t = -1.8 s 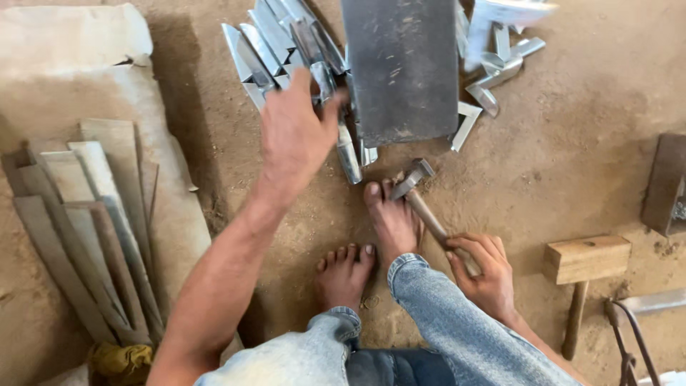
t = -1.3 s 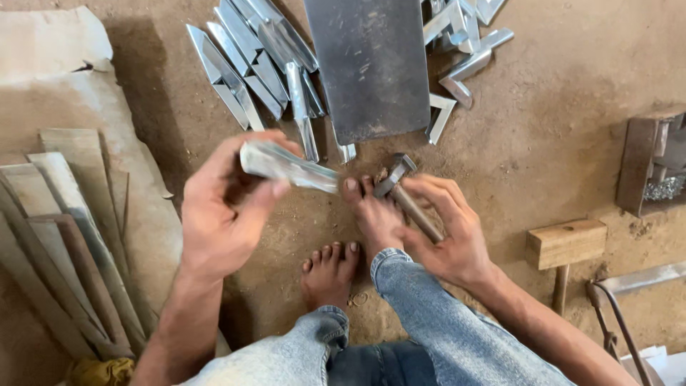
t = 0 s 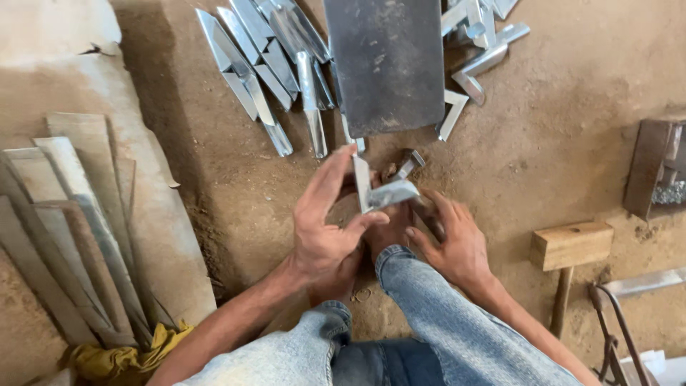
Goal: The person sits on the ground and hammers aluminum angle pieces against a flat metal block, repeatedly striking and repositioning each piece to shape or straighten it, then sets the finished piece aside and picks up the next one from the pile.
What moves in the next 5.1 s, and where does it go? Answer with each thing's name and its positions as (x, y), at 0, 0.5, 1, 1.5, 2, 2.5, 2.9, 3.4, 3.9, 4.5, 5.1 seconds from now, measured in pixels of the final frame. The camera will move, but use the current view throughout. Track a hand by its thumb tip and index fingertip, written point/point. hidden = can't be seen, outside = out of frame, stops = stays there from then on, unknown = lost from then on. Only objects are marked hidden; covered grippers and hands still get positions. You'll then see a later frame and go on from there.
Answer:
wooden-handled metal hammer: (418, 198) (463, 211) (394, 167) (397, 172) (412, 163) (397, 154) (470, 142) (506, 130) (518, 141) (464, 86) (471, 99)
aluminum angle piece: (377, 191) (354, 124) (344, 107) (341, 105) (343, 106) (343, 103) (335, 112) (371, 58) (359, 123) (372, 75) (371, 75)
left hand: (386, 224)/(353, 155) (362, 156)/(323, 64) (366, 154)/(331, 70) (368, 151)/(332, 65) (366, 151)/(331, 65) (366, 146)/(331, 65) (364, 148)/(330, 55) (416, 108)/outside (382, 178)/(364, 82) (373, 155)/outside (379, 158)/outside
right hand: (415, 236)/(431, 197) (474, 251)/(497, 225) (430, 213)/(434, 190) (435, 212)/(439, 191) (446, 209)/(452, 185) (446, 210)/(448, 183) (485, 200)/(506, 165) (526, 216)/(551, 171) (549, 216)/(577, 170) (486, 157)/(500, 117) (492, 173)/(516, 137)

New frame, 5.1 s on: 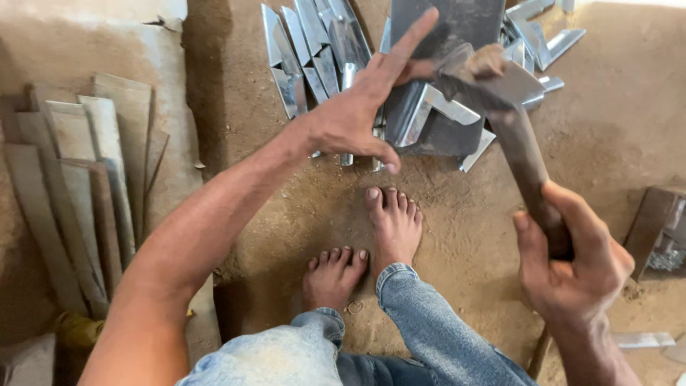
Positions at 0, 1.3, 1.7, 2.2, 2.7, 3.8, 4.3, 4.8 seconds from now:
wooden-handled metal hammer: (517, 145) (533, 191) (496, 146) (518, 140) (489, 170) (475, 197) (473, 207) (426, 225)
aluminum angle piece: (429, 105) (425, 105) (415, 117) (426, 109) (382, 143) (387, 147) (379, 128) (510, 85)
left hand: (416, 182)/(430, 15) (417, 174)/(442, 29) (414, 171)/(443, 34) (408, 168)/(441, 30) (412, 182)/(398, 136) (403, 165)/(400, 115) (389, 144)/(364, 75) (326, 120)/(283, 98)
right hand: (520, 216)/(551, 188) (523, 214)/(537, 215) (510, 212)/(536, 181) (515, 209)/(540, 171) (505, 240)/(529, 205) (497, 256)/(516, 229) (496, 258)/(516, 235) (443, 274)/(450, 261)

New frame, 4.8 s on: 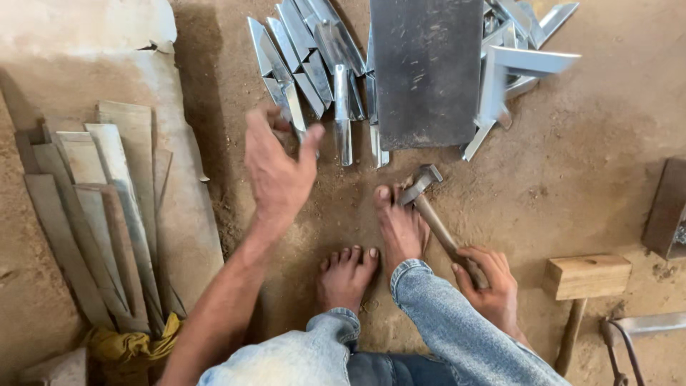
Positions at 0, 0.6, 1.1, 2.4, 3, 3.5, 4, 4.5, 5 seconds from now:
wooden-handled metal hammer: (433, 218) (446, 189) (446, 189) (446, 189) (480, 240) (426, 195) (416, 194) (436, 192) (451, 179)
aluminum angle piece: (509, 66) (613, 64) stops
aluminum angle piece: (289, 99) (357, 187) (410, 203) (427, 236) (394, 146) (383, 129) (382, 125) (382, 125) (389, 142)
left hand: (320, 121)/(276, 104) (336, 199)/(319, 150) (398, 175)/(412, 174) (428, 257)/(423, 189) (407, 164)/(382, 71) (408, 163)/(383, 84) (400, 155)/(381, 81) (405, 162)/(385, 76) (401, 165)/(386, 75)
right hand: (456, 266)/(462, 252) (438, 244)/(455, 202) (421, 235)/(433, 202) (441, 255)/(426, 232) (491, 273)/(513, 249) (459, 234)/(474, 207) (464, 232)/(471, 210) (472, 230)/(483, 205) (477, 219)/(488, 193)

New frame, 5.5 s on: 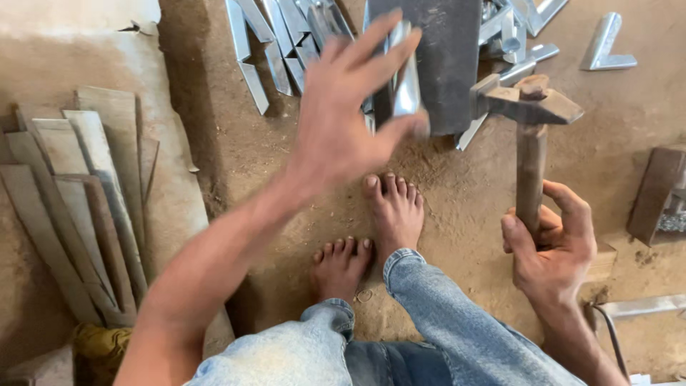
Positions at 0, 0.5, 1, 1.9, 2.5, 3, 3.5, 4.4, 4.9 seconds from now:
wooden-handled metal hammer: (531, 161) (546, 153) (544, 156) (492, 154) (521, 164) (506, 167) (473, 99) (467, 148) (472, 166)
aluminum angle piece: (405, 75) (414, 96) (410, 94) (403, 94) (430, 84) (411, 83) (410, 88) (381, 135) (371, 122)
left hand: (419, 135)/(405, 45) (434, 138)/(428, 47) (400, 165)/(395, 58) (399, 169)/outside (450, 74)/(400, 17) (403, 161)/(402, 4) (405, 156)/(408, 9) (402, 155)/(379, 109) (375, 160)/(359, 106)
right hand: (510, 220)/(543, 186) (557, 239)/(593, 189) (564, 235)/(593, 186) (499, 199)/(521, 169) (524, 206)/(545, 191) (503, 187)/(516, 177) (497, 174)/(516, 125) (495, 213)/(511, 173) (497, 221)/(512, 186)

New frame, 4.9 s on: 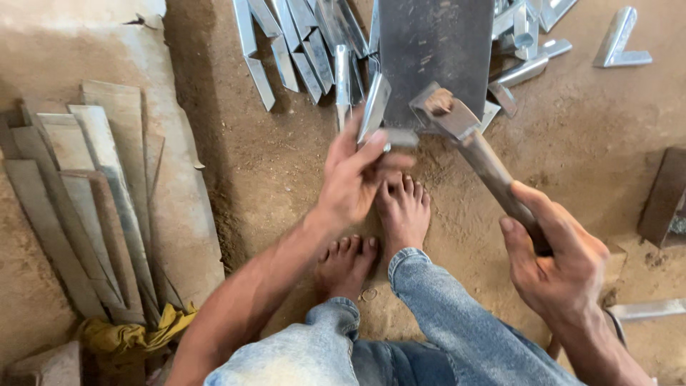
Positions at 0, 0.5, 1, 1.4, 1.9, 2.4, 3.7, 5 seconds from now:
wooden-handled metal hammer: (485, 163) (429, 187) (463, 215) (437, 208) (434, 173) (434, 173) (434, 173) (485, 200)
aluminum angle piece: (378, 118) (388, 116) (485, 91) (517, 26) stops
aluminum angle piece: (342, 88) (342, 88) (345, 82) (347, 79) (387, 199) (411, 183) (427, 223) (395, 134)
left hand: (384, 156)/(368, 101) (401, 143)/(387, 66) (397, 102)/(398, 50) (358, 109)/(327, 70) (379, 179)/(374, 166) (398, 143)/(412, 146) (424, 248)/(428, 183) (410, 166)/(400, 87)
right hand: (508, 219)/(525, 183) (472, 228)/(479, 196) (479, 253)/(496, 232) (459, 244)/(458, 229) (412, 233)/(438, 183) (423, 216)/(437, 184) (446, 239)/(423, 225) (490, 246)/(515, 213)

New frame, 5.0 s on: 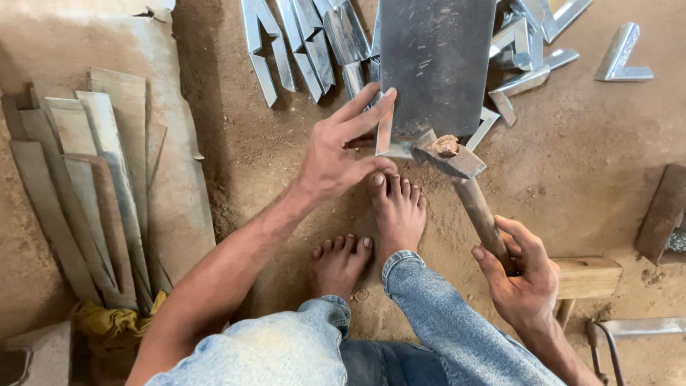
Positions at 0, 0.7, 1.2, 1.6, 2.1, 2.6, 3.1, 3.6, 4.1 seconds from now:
wooden-handled metal hammer: (474, 204) (431, 172) (431, 178) (431, 160) (530, 178) (547, 165) (546, 178) (474, 109) (463, 111)
aluminum angle piece: (387, 134) (387, 107) (385, 102) (385, 100) (401, 69) (420, 86) (394, 107) (413, 96) (409, 98)
left hand: (401, 166)/(395, 88) (395, 165)/(391, 68) (399, 161)/(379, 57) (396, 157)/(376, 51) (426, 123)/(419, 25) (455, 132)/(446, 28) (404, 181)/(393, 44) (406, 163)/(413, 16) (406, 161)/(415, 0)
right hand: (479, 251)/(505, 219) (459, 224)/(476, 196) (461, 223)/(470, 195) (463, 220)/(472, 189) (502, 226)/(543, 199) (543, 250)/(593, 208) (562, 256)/(606, 214) (499, 195)/(534, 156) (491, 190)/(515, 150)

